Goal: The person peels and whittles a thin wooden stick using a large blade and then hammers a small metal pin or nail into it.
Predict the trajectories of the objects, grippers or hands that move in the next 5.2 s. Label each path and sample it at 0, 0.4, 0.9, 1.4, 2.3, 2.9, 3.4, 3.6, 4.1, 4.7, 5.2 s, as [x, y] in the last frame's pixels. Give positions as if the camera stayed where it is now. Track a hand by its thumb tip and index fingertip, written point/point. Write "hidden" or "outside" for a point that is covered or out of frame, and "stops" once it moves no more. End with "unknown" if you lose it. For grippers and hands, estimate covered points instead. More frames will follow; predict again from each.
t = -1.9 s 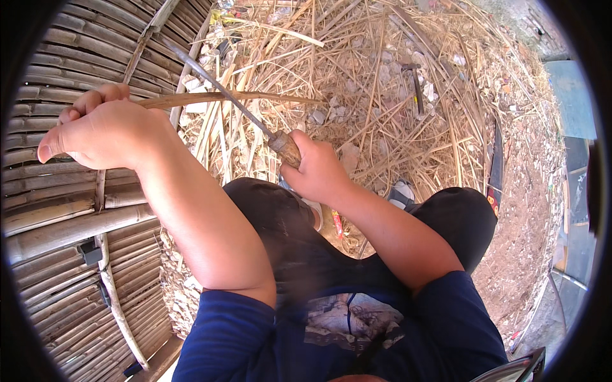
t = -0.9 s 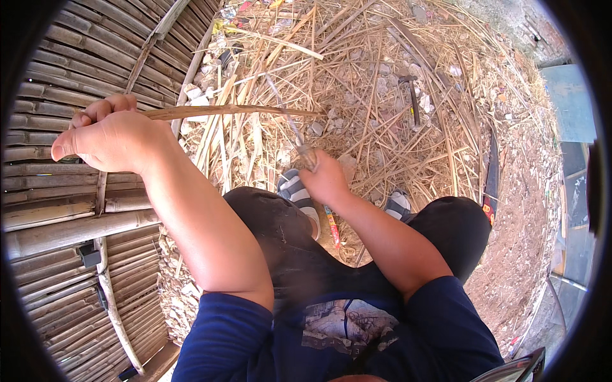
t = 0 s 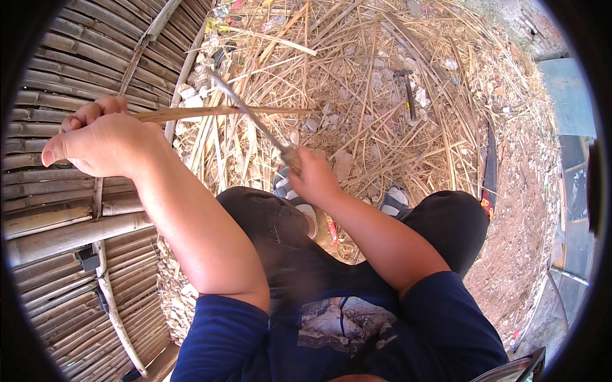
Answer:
machete with wooden handle: [256, 121] [262, 114] [281, 122] [297, 128] [249, 120] [247, 122] [236, 118] [237, 117] [239, 116] [272, 112] [279, 114]
left hand: [46, 170]/[86, 125] [45, 168]/[87, 122] [46, 164]/[86, 114] [49, 166]/[87, 119] [49, 165]/[86, 119] [53, 172]/[88, 129] [51, 172]/[87, 128] [51, 166]/[88, 119] [46, 170]/[87, 121] [46, 165]/[89, 112] [46, 160]/[90, 108]
right hand: [292, 175]/[300, 162] [291, 170]/[294, 153] [317, 169]/[325, 156] [314, 176]/[319, 162] [283, 176]/[291, 163] [286, 175]/[290, 159] [280, 175]/[285, 162] [306, 173]/[312, 156] [285, 175]/[289, 157] [292, 168]/[299, 157] [295, 164]/[301, 149]

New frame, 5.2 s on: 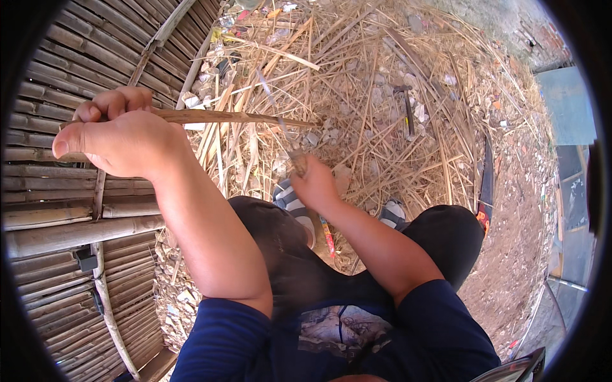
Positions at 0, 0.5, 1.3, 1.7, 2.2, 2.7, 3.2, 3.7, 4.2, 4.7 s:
machete with wooden handle: [282, 127] [283, 130] [284, 139] [247, 128] [267, 140] [289, 152] [310, 165] [475, 147] [462, 144] [460, 133]
thin tapered bamboo strip: [212, 117] [212, 119] [218, 119] [213, 119] [214, 117] [212, 114] [210, 128] [73, 305] hidden hidden
left hand: [56, 158]/[102, 111] [59, 165]/[100, 122] [57, 159]/[101, 113] [60, 166]/[97, 117] [57, 157]/[100, 109] [58, 159]/[98, 113] [48, 173]/[100, 122] unknown
right hand: [296, 176]/[302, 162] [293, 182]/[300, 167] [300, 184]/[306, 172] [286, 185]/[289, 166] [302, 181]/[310, 168] [317, 194]/[324, 185] [361, 194]/[363, 184] [481, 195]/[482, 189] [477, 197]/[480, 187] [477, 192]/[480, 185]

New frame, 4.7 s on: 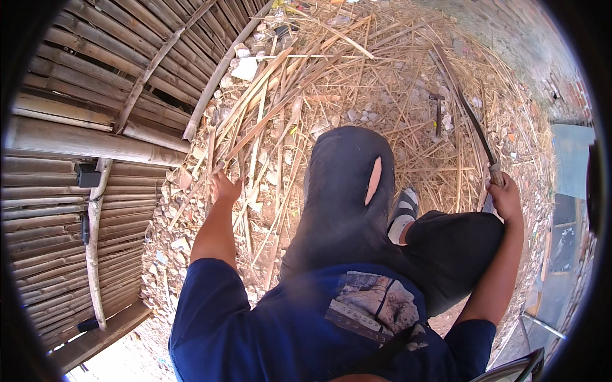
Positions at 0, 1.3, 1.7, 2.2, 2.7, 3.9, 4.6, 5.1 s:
machete with wooden handle: [480, 136] [463, 133] [460, 135] [456, 131] [456, 130] [512, 59] [536, 77] [517, 74]
wide bamboo slat: hidden [251, 113] [251, 113] [254, 114] [258, 99] [451, 71] [441, 67] [436, 62]
left hand: [239, 179]/[218, 168] [257, 145]/[232, 136] [256, 147]/[238, 142] [247, 146]/[241, 142] [253, 132]/[249, 130] [421, 105]/[410, 99] [414, 83]/[410, 76] [409, 82]/[405, 74]
right hand: [487, 185]/[490, 182] [481, 181]/[482, 173] [478, 181]/[479, 170] [479, 182]/[479, 173] [474, 177]/[478, 169] [477, 89]/[479, 84] [525, 126]/[506, 118] [513, 134]/[493, 136]

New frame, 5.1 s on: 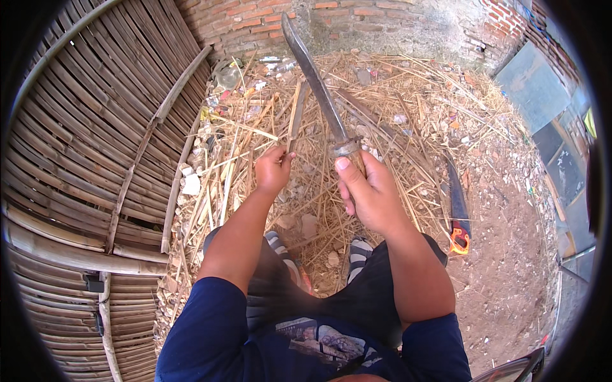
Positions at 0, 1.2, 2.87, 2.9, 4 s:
machete with wooden handle: [322, 97] [271, 106] [151, 121] [149, 119] [188, 116]
wide bamboo slat: [294, 129] [255, 152] [238, 139] [238, 139] [244, 105]
left hand: [292, 155]/[287, 150] [227, 138]/[245, 150] [140, 187]/[157, 199] [139, 186]/[157, 199] [168, 177]/[186, 195]
right hand: [340, 161]/[337, 172] [284, 173]/[293, 180] [365, 174]/[374, 170] [364, 174]/[373, 170] [359, 182]/[368, 179]

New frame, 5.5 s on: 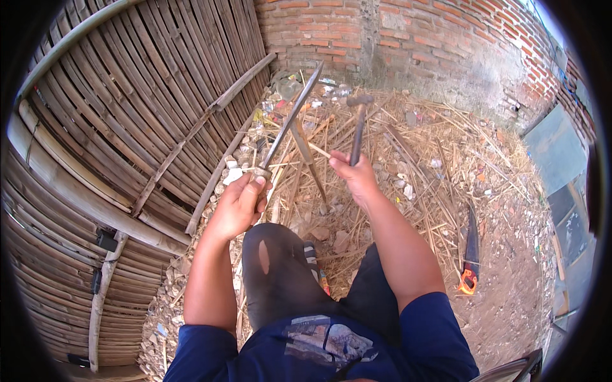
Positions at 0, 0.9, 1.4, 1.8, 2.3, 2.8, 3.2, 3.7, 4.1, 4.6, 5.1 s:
machete with wooden handle: [288, 124] [303, 128] [292, 122] [305, 127] [308, 130] [309, 129] [312, 125] [317, 128] [316, 129] [317, 138] [307, 135]
wide bamboo slat: [309, 160] [313, 162] [308, 165] [319, 169] [324, 169] [328, 169] [327, 167] [333, 169] [333, 170] [335, 171] [330, 170]
hammer with dark handle: [359, 131] [363, 127] [408, 111] [389, 94] [371, 105] [367, 123] [384, 99] [399, 95] [378, 114] [354, 133] [364, 142]
left hand: [260, 177]/[267, 190] [281, 168]/[281, 192] [272, 164]/[275, 185] [280, 173]/[279, 194] [286, 172]/[286, 195] [287, 169]/[288, 192] [284, 169]/[287, 193] [288, 169]/[290, 194] [288, 170]/[289, 194] [292, 175]/[294, 197] [286, 169]/[288, 193]
right hand: [330, 161]/[338, 152] [327, 149]/[340, 151] [408, 140]/[403, 150] [408, 132]/[399, 144] [394, 156]/[396, 142] [393, 155]/[393, 142] [401, 153]/[402, 135] [404, 153]/[404, 132] [393, 153]/[395, 136] [374, 161]/[377, 150] [378, 165]/[381, 155]

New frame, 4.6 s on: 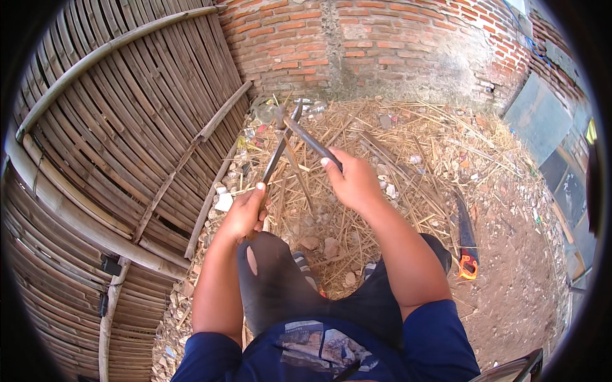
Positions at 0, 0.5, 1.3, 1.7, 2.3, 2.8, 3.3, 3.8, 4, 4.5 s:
machete with wooden handle: [279, 149] [271, 148] [283, 153] [289, 161] [286, 161] [288, 162] [292, 157] stops
hammer with dark handle: [308, 138] [320, 145] [316, 120] [310, 152] [317, 145] [319, 147] [328, 134] [342, 118] [322, 146] [325, 141]
left hand: [260, 183]/[267, 204] [256, 179]/[262, 201] [264, 186]/[269, 207] [273, 188]/[276, 207] [273, 185]/[276, 204] [275, 183]/[277, 204] [277, 182]/[279, 202] stops
right hand: [328, 160]/[333, 150] [334, 163]/[339, 154] [334, 152]/[337, 139] [329, 171]/[331, 162] [332, 166]/[335, 157] [332, 171]/[335, 162] [339, 160]/[341, 151] [346, 146]/[350, 137] [335, 167]/[340, 159] [336, 165]/[341, 155]

